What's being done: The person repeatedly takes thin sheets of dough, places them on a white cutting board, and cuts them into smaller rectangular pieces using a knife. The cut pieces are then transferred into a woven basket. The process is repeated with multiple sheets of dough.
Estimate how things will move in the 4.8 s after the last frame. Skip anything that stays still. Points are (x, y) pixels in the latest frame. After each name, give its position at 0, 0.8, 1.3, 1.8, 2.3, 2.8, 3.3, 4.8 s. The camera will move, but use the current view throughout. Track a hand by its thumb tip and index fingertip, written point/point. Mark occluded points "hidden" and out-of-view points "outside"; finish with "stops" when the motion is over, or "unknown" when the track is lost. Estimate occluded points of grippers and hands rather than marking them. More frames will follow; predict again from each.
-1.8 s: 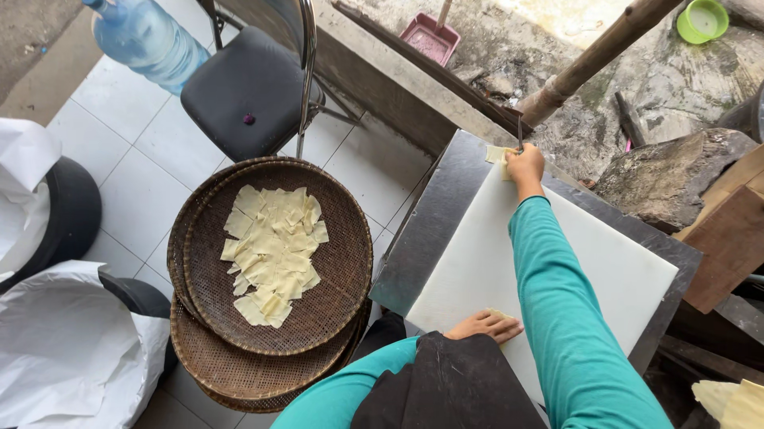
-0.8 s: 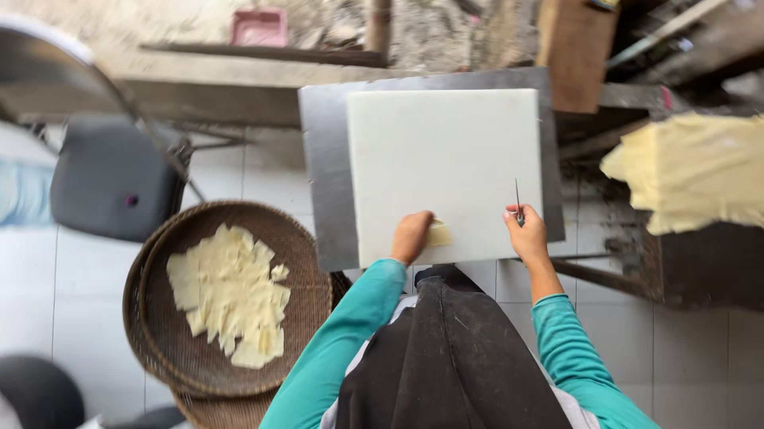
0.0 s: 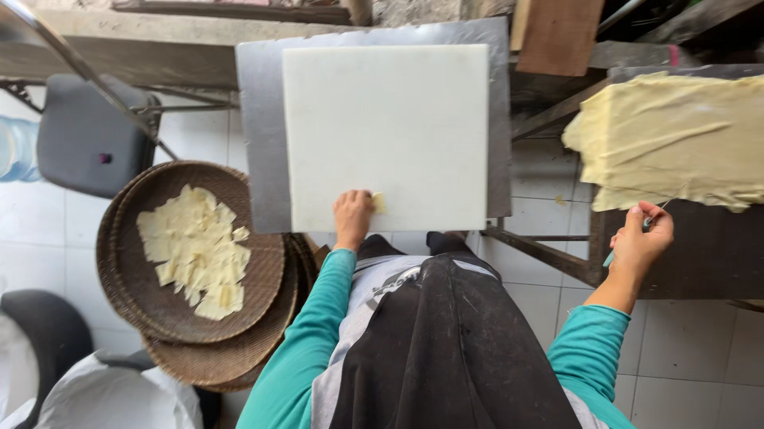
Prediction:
knife with teal handle: (639, 229) outside outside outside (695, 13) (540, 128) (485, 170) (444, 83)
thin yellow dough sheet: (678, 141) (678, 141) (685, 131) (687, 128) (527, 72) (360, 120) (352, 135) (352, 135)
left hand: (371, 208)/(364, 196) (346, 198)/(335, 188) (678, 216)/(669, 203) (595, 164)/(662, 176) (410, 105)/(405, 100) (301, 155)/(293, 154) (303, 177)/(286, 161) (310, 79)/(297, 59)
right hand: (634, 207)/(640, 207) (754, 163)/outside outside outside outside (457, 129)/(466, 133) (474, 175)/(493, 170) (436, 96)/(450, 84)

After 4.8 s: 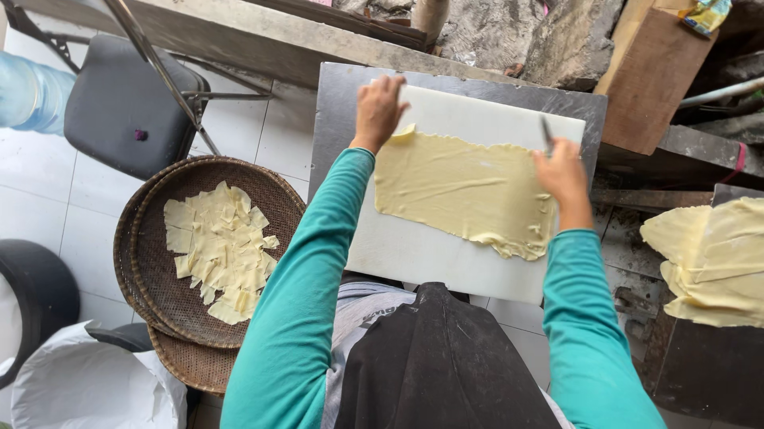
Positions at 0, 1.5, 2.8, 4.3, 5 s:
knife with teal handle: (548, 139) (421, 193) (457, 150) (513, 179) (542, 279)
thin yellow dough sheet: (463, 191) (463, 191) (463, 191) (463, 191) (463, 211)
left hand: (408, 104)/(402, 82) (375, 205)/(382, 144) (430, 173)/(429, 143) (497, 187)/(499, 158) (361, 233)/(330, 224)
right hand: (536, 151)/(553, 141) (441, 194)/(429, 188) (457, 163)/(464, 142) (512, 196)/(516, 173) (534, 281)/(542, 271)

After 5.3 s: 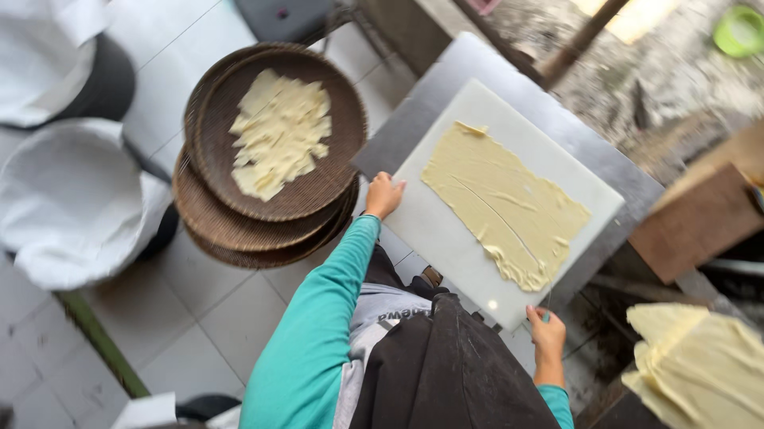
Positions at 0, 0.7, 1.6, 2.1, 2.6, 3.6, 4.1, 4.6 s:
knife with teal handle: (544, 317) (549, 227) (498, 237) (523, 297) (491, 211) (343, 110) (618, 421) (631, 410)
white cutting board: (501, 203) (400, 217) (369, 198) (481, 196) (497, 215) stops
thin yellow dough sheet: (504, 205) (388, 204) hidden hidden hidden hidden hidden hidden
small rectangular dough piece: hidden hidden (294, 188) (439, 151) (450, 154) (306, 110) hidden hidden
left hand: (403, 179)/(387, 175) (294, 255)/(302, 260) (259, 239)/(271, 240) (381, 171)/(378, 166) (435, 170)/(431, 163) (310, 119)/(310, 114) (371, 169)/(368, 156) (605, 374)/(604, 365)
right hand: (526, 301)/(533, 306) (524, 233)/(527, 233) (477, 243)/(482, 231) (510, 293)/(520, 299) (480, 216)/(488, 216) (329, 114)/(347, 101) (618, 399)/(628, 413) (617, 413)/(637, 420)

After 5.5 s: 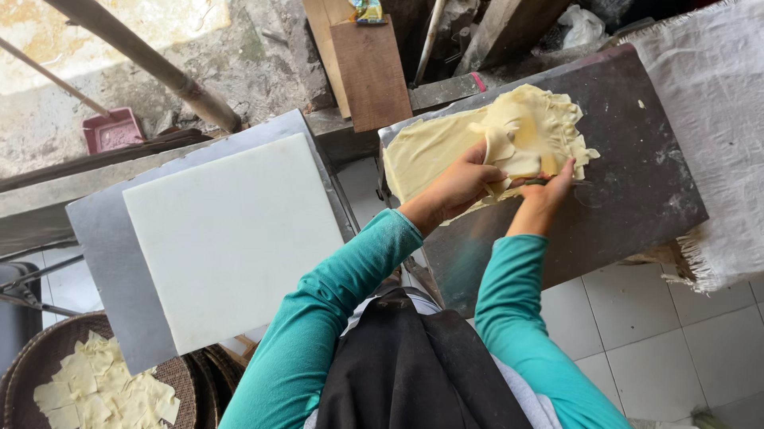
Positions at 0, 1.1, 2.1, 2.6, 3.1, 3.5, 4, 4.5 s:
knife with teal handle: (529, 181) (305, 234) (293, 159) (270, 174) (152, 239) (264, 198) (173, 252) (317, 214)
thin yellow dough sheet: (507, 141) (204, 223) (231, 226) (193, 232) stops
left hand: (503, 175)/(515, 141) (136, 263)/(148, 264) (180, 212)/(171, 207) (122, 215)/(101, 199) (163, 267)/(149, 222) (168, 263)/(157, 219) (161, 285)/(146, 231) (165, 280)/(156, 232)
right hand: (578, 161)/(555, 161) (290, 229)/(293, 236) (288, 172)/(295, 167) (262, 183)/(268, 168) (159, 235)/(165, 237) (279, 199)/(273, 197) (179, 254)/(183, 252) (330, 217)/(323, 213)

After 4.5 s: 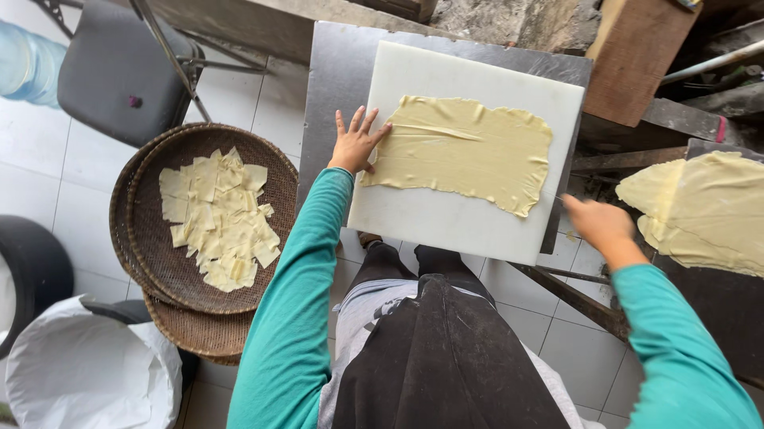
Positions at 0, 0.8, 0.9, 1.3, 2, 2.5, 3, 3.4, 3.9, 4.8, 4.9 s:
knife with teal handle: (561, 199) (423, 211) (423, 222) (462, 146) (506, 160) (550, 259) (535, 138) (525, 240) (556, 267) (301, 210) (279, 218)
white cutting board: (466, 153) (466, 153) (466, 153) (466, 153) (466, 153) (466, 153) (466, 153) (466, 153) (477, 157) (222, 302) (218, 307)
thin yellow dough sheet: (460, 151) (460, 151) (460, 151) (460, 151) (460, 151) (460, 151) (460, 151) (460, 151) (479, 160) (198, 325) (188, 331)
left hand: (370, 177)/(391, 127) (418, 144)/(420, 116) (420, 145)/(419, 117) (449, 151)/(451, 122) (495, 161)/(502, 133) (354, 206)/(326, 196) (507, 170)/(516, 141) (536, 153)/(548, 127) (394, 218)/(353, 205) (221, 419)/(238, 411) (218, 410)/(231, 409)
right hand: (580, 212)/(566, 201) (420, 243)/(428, 211) (428, 239)/(432, 214) (458, 164)/(465, 142) (497, 184)/(512, 160) (540, 256)/(545, 256) (537, 146)/(536, 132) (512, 258)/(532, 235) (543, 253)/(544, 268) (297, 226)/(307, 228) (273, 233)/(283, 234)

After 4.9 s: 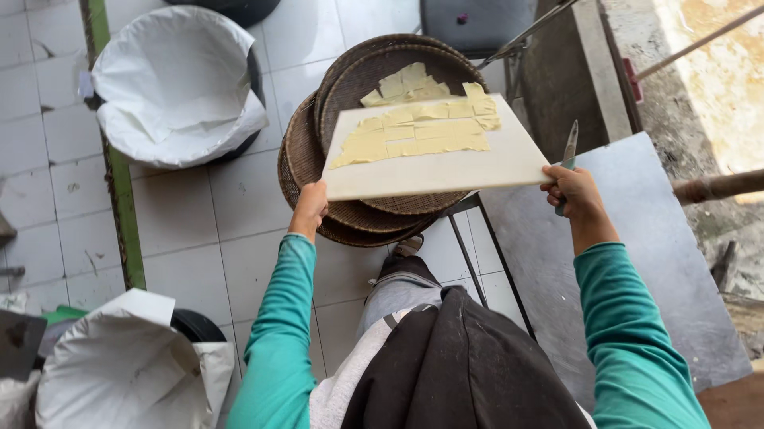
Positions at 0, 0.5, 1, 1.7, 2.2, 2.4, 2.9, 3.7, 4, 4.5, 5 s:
knife with teal handle: (568, 164) (596, 297) (579, 398) (632, 287) (619, 332) (594, 316) (539, 243) (484, 148) (490, 162) (519, 200) (621, 303)
white cutting board: (430, 144) (474, 192) (569, 251) (575, 259) stops
square dough piece: hidden (496, 190) (589, 282) (582, 282) (570, 298) (563, 296) (481, 195) (361, 109) (360, 105) (503, 180) (567, 264)
left hand: (323, 182)/(328, 192) (347, 211)/(352, 223) (464, 217)/(457, 221) (584, 253)/(593, 248) (565, 276)/(571, 261) (548, 271)/(559, 260) (481, 202)/(478, 190) (358, 110)/(361, 103) (355, 105)/(359, 103) (500, 167)/(498, 167) (546, 253)/(543, 244)
right hand: (548, 165)/(549, 173) (574, 292)/(565, 288) (569, 381)/(567, 382) (609, 290)/(628, 293) (598, 319)/(601, 318) (569, 314)/(590, 317) (521, 241)/(529, 239) (470, 150)/(481, 145) (477, 161)/(484, 158) (521, 190)/(515, 183) (612, 300)/(618, 305)

